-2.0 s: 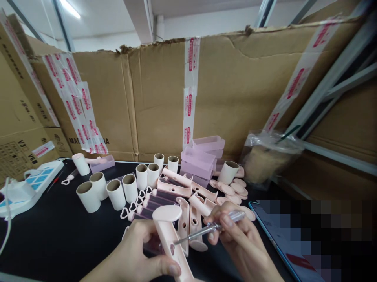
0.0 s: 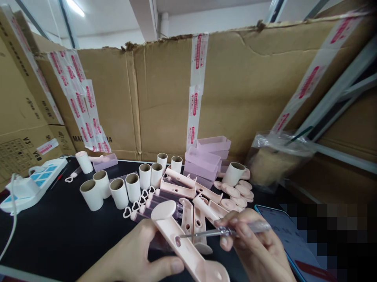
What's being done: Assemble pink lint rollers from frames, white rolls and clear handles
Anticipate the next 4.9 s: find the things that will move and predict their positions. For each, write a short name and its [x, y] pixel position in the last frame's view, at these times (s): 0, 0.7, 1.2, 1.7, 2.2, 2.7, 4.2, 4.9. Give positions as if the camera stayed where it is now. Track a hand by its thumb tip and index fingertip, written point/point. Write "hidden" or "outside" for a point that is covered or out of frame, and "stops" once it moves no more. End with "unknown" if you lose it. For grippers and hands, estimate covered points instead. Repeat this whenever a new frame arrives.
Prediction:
clear-handled screwdriver: [226, 231] [228, 231] [220, 231] [216, 230] [211, 230] [232, 253] [233, 259] [239, 255]
pink roller frame: [181, 243] [181, 240] [177, 242] [176, 242] [180, 245] [184, 246] [189, 260] [188, 259]
clear purple handle with heart loop: [159, 244] [160, 240] [156, 240] [155, 240] [160, 248] [164, 249] [168, 266] [167, 261]
left hand: [180, 264]/[182, 236] [181, 255]/[181, 234] [180, 262]/[174, 245] [180, 266]/[174, 247] [185, 281]/[176, 254] [191, 275]/[181, 252] outside/[190, 263] outside/[193, 269]
right hand: [239, 223]/[235, 228] [244, 224]/[238, 227] [231, 222]/[229, 228] [226, 219]/[225, 227] [220, 216]/[218, 224] [238, 259]/[236, 254] [213, 227]/[216, 255] [217, 226]/[222, 253]

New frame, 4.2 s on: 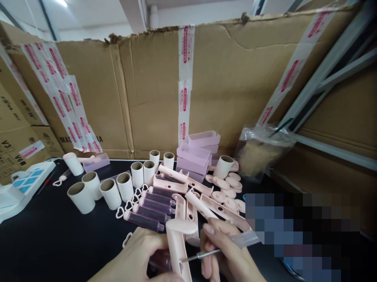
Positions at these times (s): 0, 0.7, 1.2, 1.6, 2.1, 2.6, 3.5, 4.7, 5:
clear-handled screwdriver: [221, 249] [226, 246] [222, 246] [214, 245] [223, 252] [212, 244] [214, 249] [226, 236] [208, 278]
pink roller frame: [179, 255] [178, 254] [177, 254] [177, 256] [176, 253] [175, 256] [173, 254] [179, 253] [181, 242]
clear purple handle with heart loop: [159, 262] [158, 258] [157, 257] [156, 259] [156, 256] [155, 259] [155, 259] [154, 255] [155, 246]
left hand: outside/[181, 257] outside/[184, 263] [188, 277]/[178, 260] outside/[178, 265] [187, 276]/[174, 258] outside/[181, 269] outside/[181, 266] [180, 268]/[175, 257] [180, 255]/[175, 241]
right hand: [201, 220]/[205, 247] [205, 219]/[211, 244] [201, 220]/[206, 244] [196, 220]/[200, 244] [201, 222]/[204, 248] [193, 219]/[198, 246] [198, 217]/[197, 246] [213, 204]/[210, 235] [185, 258]/[180, 226]

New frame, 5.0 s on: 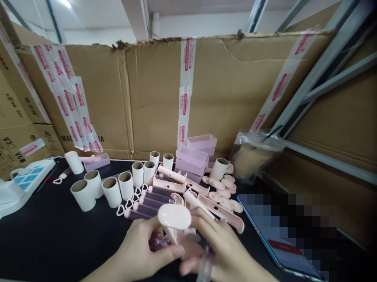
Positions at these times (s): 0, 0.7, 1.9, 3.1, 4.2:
clear-handled screwdriver: [206, 265] hidden [264, 185] hidden hidden
pink roller frame: [181, 235] [189, 182] hidden hidden [180, 176]
clear purple handle with heart loop: [157, 240] [153, 215] [146, 225] [139, 229] [139, 229]
left hand: [181, 247]/[175, 235] [151, 219]/[161, 211] [144, 213]/[158, 201] [133, 224]/[142, 214] [146, 207]/[154, 194]
right hand: [185, 249]/[181, 220] [195, 181]/[190, 175] [264, 185]/[264, 186] unknown

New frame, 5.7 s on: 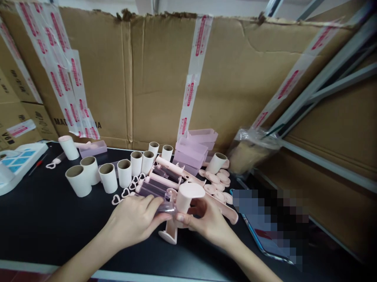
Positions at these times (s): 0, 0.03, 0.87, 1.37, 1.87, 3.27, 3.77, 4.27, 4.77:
pink roller frame: [186, 202] [187, 203] [121, 193] [122, 226] [113, 225] [108, 211] stops
clear purple handle with heart loop: [162, 207] [163, 207] [104, 206] [100, 217] [77, 235] [81, 229] stops
white lint roll: [147, 162] [147, 162] [147, 162] [147, 162] [147, 162] hidden [170, 205] [174, 209] [153, 188]
pink round end cap: hidden hidden [236, 192] hidden hidden hidden [186, 207] [190, 212] [129, 176]
left hand: [167, 215]/[161, 204] [167, 215]/[161, 203] [115, 208]/[115, 205] [114, 232]/[123, 214] [103, 233]/[102, 225] [171, 217]/[169, 182] [173, 222]/[177, 196] [174, 222]/[182, 195] [144, 183]/[134, 171]
right hand: [176, 215]/[179, 198] [176, 214]/[178, 198] [241, 195]/[236, 195] [200, 169]/[196, 171] [150, 163]/[150, 159] unknown

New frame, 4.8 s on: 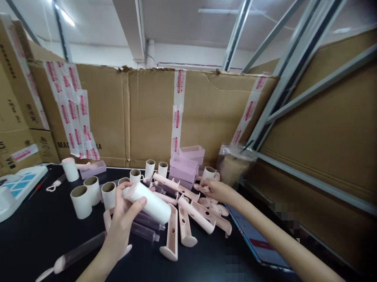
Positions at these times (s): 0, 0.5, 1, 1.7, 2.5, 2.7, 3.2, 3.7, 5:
pink roller frame: [108, 223] [108, 223] [108, 223] [108, 223] [108, 223] [113, 236] [165, 209] [171, 217] [168, 232]
clear purple handle with heart loop: [82, 251] [82, 251] [82, 251] [82, 251] [84, 251] [83, 250] [145, 239] [155, 243] [159, 253]
white lint roll: [150, 204] [154, 198] [153, 201] [160, 209] [189, 199] [190, 202] [198, 187] [178, 200] [165, 217]
pink round end cap: [130, 190] [136, 193] [137, 201] [150, 196] [167, 191] [167, 196] [174, 174] [155, 193] hidden
pink round end cap: [199, 187] [202, 179] [171, 203] [176, 215] [213, 205] [215, 207] [223, 197] [200, 203] [186, 222]
left hand: [143, 195]/[134, 186] [142, 190]/[142, 187] [145, 195]/[145, 189] [151, 198]/[150, 197] [98, 244]/[102, 224] [97, 244]/[104, 226] [158, 220]/[145, 182] [169, 229]/[153, 196] [157, 205]/[153, 201]
right hand: [200, 186]/[202, 187] [203, 178]/[204, 181] [175, 201]/[172, 197] [178, 206]/[173, 200] [210, 196]/[200, 191] [213, 198]/[201, 192] [223, 188]/[210, 184] [200, 195]/[191, 189] [183, 213]/[183, 225]

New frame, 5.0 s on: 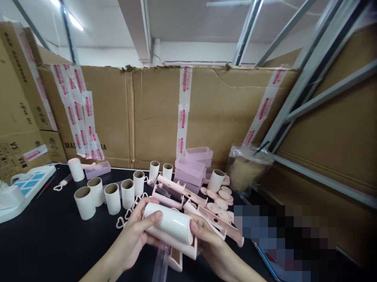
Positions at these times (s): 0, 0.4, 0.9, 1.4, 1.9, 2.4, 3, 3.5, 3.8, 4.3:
pink roller frame: [171, 241] [169, 242] [167, 245] [168, 247] [168, 231] [171, 224] [185, 222] [193, 226] [198, 220] [188, 225]
clear purple handle with heart loop: [161, 264] [161, 267] [157, 268] [155, 271] [160, 261] [168, 254] [192, 251] [192, 259] [192, 253] [201, 251]
white lint roll: [168, 222] [168, 224] [166, 227] [167, 226] [164, 214] [169, 207] [174, 206] [182, 205] [176, 214] [172, 199]
pink round end cap: [191, 231] [190, 229] [187, 235] [187, 235] [188, 218] [192, 210] [186, 195] [191, 196] [194, 214] [187, 193]
left hand: [159, 210]/[156, 205] [158, 212]/[154, 207] [160, 212]/[153, 209] [161, 213]/[153, 210] [158, 206]/[152, 193] [174, 202]/[167, 197] [173, 224]/[163, 194] [195, 227]/[185, 188] [181, 228]/[179, 201] [171, 204]/[169, 185]
right hand: [188, 221]/[188, 234] [185, 220]/[190, 231] [183, 226]/[191, 240] [183, 228]/[188, 249] [184, 211]/[187, 223] [188, 201]/[180, 207] [184, 188]/[185, 197] [193, 191]/[192, 200] [197, 200]/[193, 209] [205, 199]/[203, 210]

